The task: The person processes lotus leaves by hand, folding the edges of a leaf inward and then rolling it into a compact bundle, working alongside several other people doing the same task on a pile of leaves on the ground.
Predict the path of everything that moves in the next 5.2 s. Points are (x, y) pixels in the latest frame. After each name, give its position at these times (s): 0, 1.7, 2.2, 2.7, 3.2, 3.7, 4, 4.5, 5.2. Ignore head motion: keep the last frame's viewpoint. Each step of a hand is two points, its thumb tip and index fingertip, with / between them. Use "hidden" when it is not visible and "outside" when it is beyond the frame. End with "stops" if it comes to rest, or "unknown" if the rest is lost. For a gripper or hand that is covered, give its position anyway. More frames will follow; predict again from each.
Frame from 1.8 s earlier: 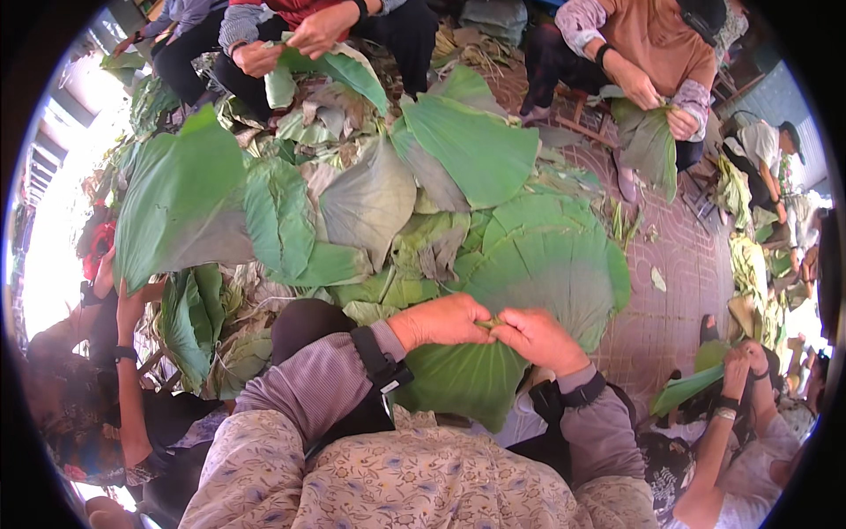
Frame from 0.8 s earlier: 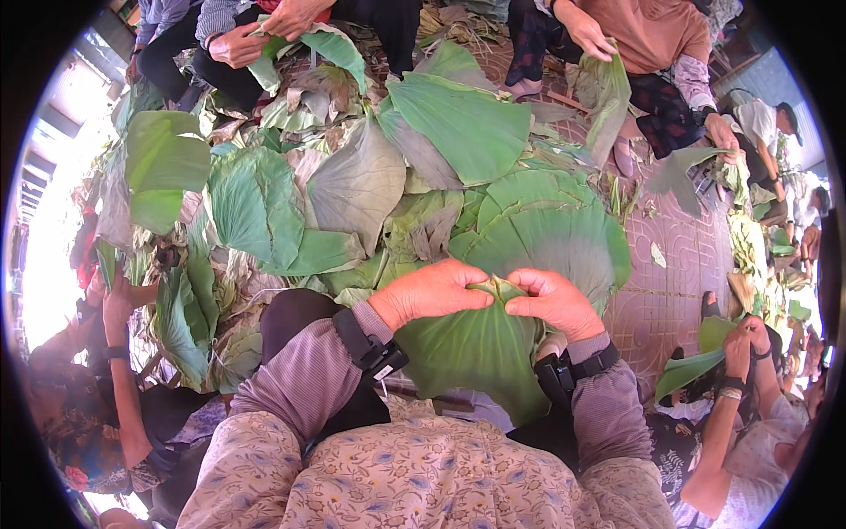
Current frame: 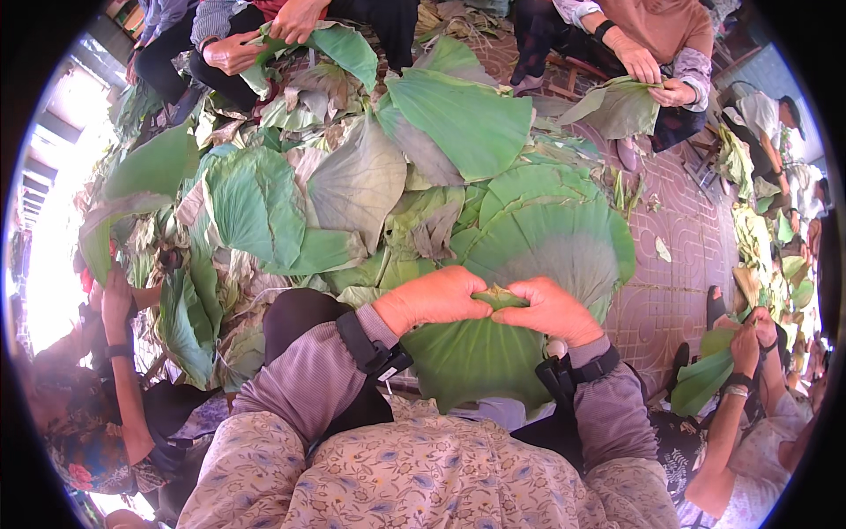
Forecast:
green lotus leaf: (476, 357) (482, 297) (587, 281) (562, 275) (553, 307) (526, 294) (524, 309) (496, 342) (466, 313)
left hand: (486, 313)/(473, 309) (452, 238)/(454, 233) (320, 247)/(309, 186) unknown
right hand: (498, 319)/(506, 311) (598, 253)/(591, 249) (692, 252)/(683, 249) (671, 268)/(669, 254) (603, 284)/(591, 259) (549, 252)/(550, 240) (549, 261)/(551, 245) (527, 321)/(523, 288) (580, 301)/(578, 306)

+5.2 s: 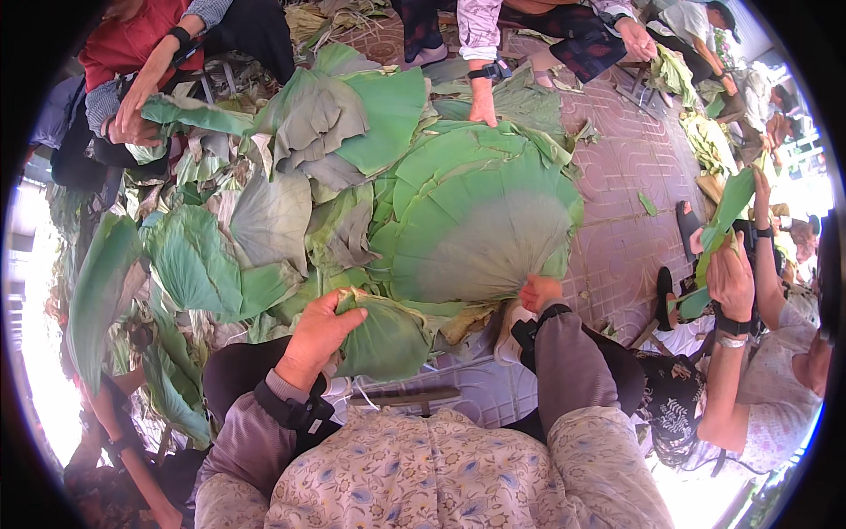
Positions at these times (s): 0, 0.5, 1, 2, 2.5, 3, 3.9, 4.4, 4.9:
green lotus leaf: (383, 339) (360, 387) (351, 424) (410, 396) (618, 290) (805, 255) (615, 217) stops
green lotus leaf with gray center: (478, 238) (491, 241) (477, 237) (530, 257) (528, 264) (526, 262) (455, 364) (433, 348) (438, 357)
left hand: (364, 315)/(367, 300) (377, 361)/(380, 338) (365, 401)/(367, 373) (346, 367)/(336, 345) (598, 248)/(579, 213) unknown
right hand: (528, 273)/(527, 278) (533, 276)/(535, 279) (565, 249)/(571, 240) (526, 310)/(514, 293) (514, 341)/(501, 329) (534, 332)/(524, 323) (509, 364)/(497, 343) (419, 361)/(417, 350) (407, 366)/(426, 355)

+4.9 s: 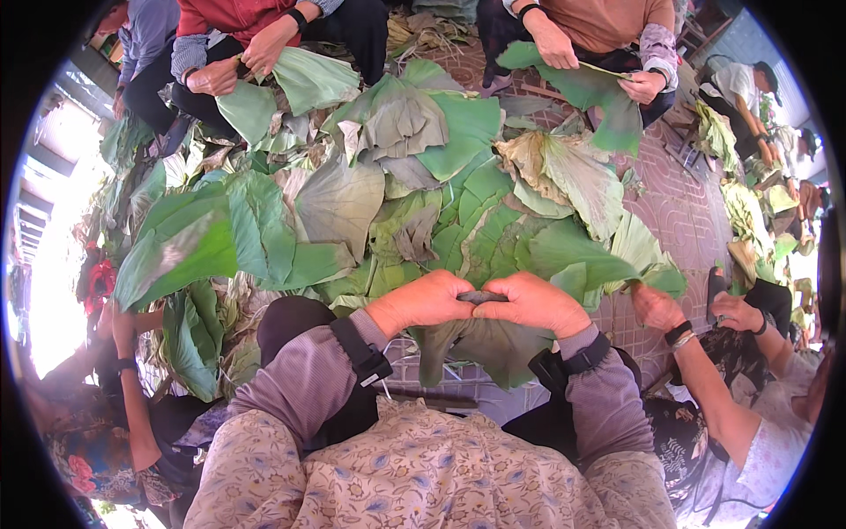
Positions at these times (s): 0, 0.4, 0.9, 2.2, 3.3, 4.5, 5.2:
green lotus leaf with gray center: (478, 344) (481, 353) (500, 348) (364, 228) (533, 315) (474, 302) (473, 289)
left hand: (476, 316)/(463, 307) (476, 317)/(467, 309) (490, 295)/(487, 290) (279, 157)/(282, 150) (525, 280)/(514, 268) (487, 261)/(477, 263) (474, 227)/(475, 249)
right hand: (481, 307)/(494, 305) (482, 304)/(490, 310) (508, 274)/(493, 284) (641, 245)/(638, 235) (545, 272)/(540, 256) (500, 267)/(499, 263) (665, 243)/(665, 244)

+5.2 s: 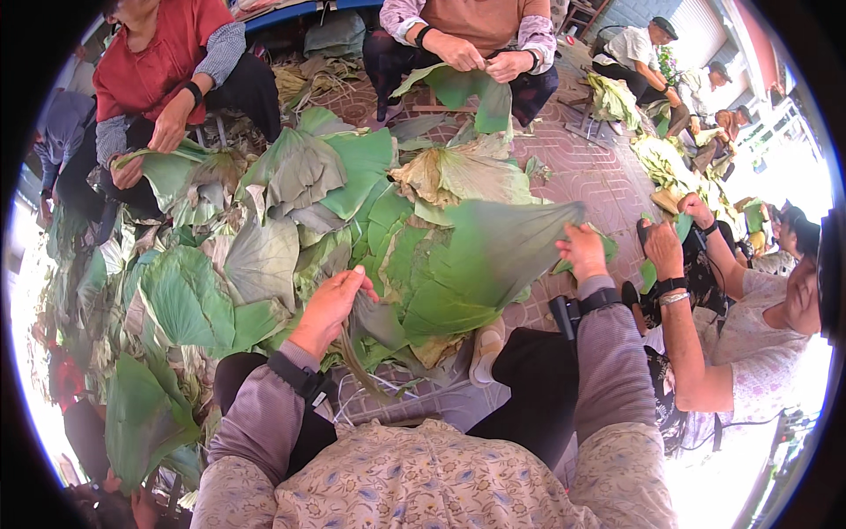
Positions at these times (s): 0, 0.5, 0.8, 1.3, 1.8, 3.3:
green lotus leaf with gray center: (377, 324) (393, 334) (420, 350) (441, 323) (536, 223) hidden
left hand: (357, 270)/(366, 289) (352, 275)/(370, 296) (354, 288)/(368, 295) (357, 305)/(361, 306) (335, 304)/(341, 311) (344, 331)/(352, 347)
right hand: (562, 225)/(563, 225) (451, 272)/(447, 259) (382, 316)/(387, 312) (464, 271)/(468, 275) (582, 231)/(578, 228) (488, 287)/(491, 276)

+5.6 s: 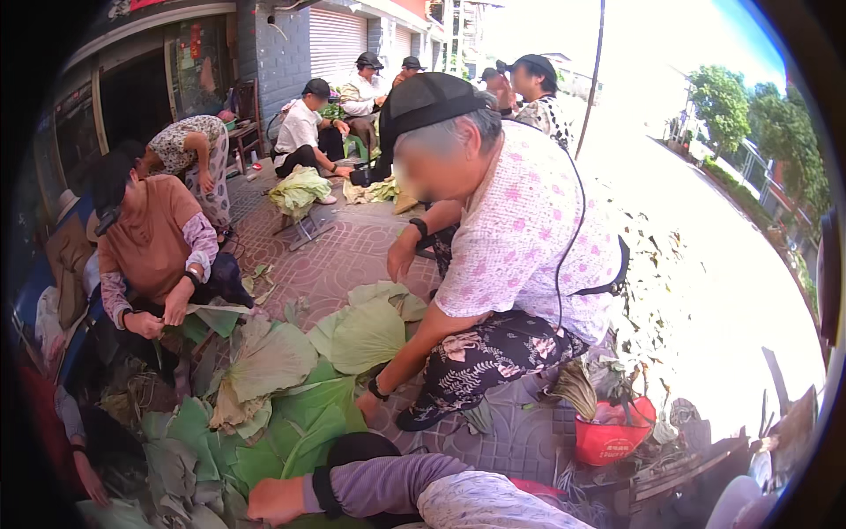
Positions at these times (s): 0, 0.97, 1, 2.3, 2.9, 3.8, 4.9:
green lotus leaf with yellow veins: (304, 520) outside outside outside outside outside outside
left hand: outside/(269, 521) outside outside outside outside outside outside
right hand: (272, 523)/(265, 515) outside outside outside outside (201, 477)/(203, 472) outside

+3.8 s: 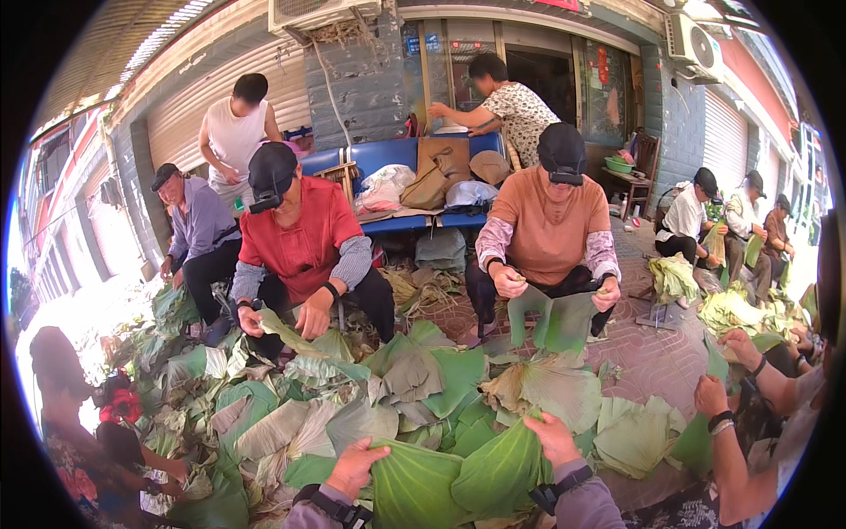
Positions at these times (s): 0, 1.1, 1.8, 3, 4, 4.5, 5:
green lotus leaf with yellow veins: (456, 483) (462, 488) (460, 493) (452, 518) (416, 448) (467, 515) (621, 400)
left hand: (392, 453)/(396, 447) (444, 500)/(443, 495) (446, 507)/(441, 504) (447, 488)/(447, 492) (375, 421)/(378, 422) (455, 466)/(456, 461) (459, 458)/(462, 462)
right hand: (529, 420)/(528, 417) (441, 501)/(444, 493) (433, 501)/(438, 497) (448, 479)/(447, 479) (574, 401)/(569, 402) (465, 480)/(471, 476) (601, 412)/(612, 396)

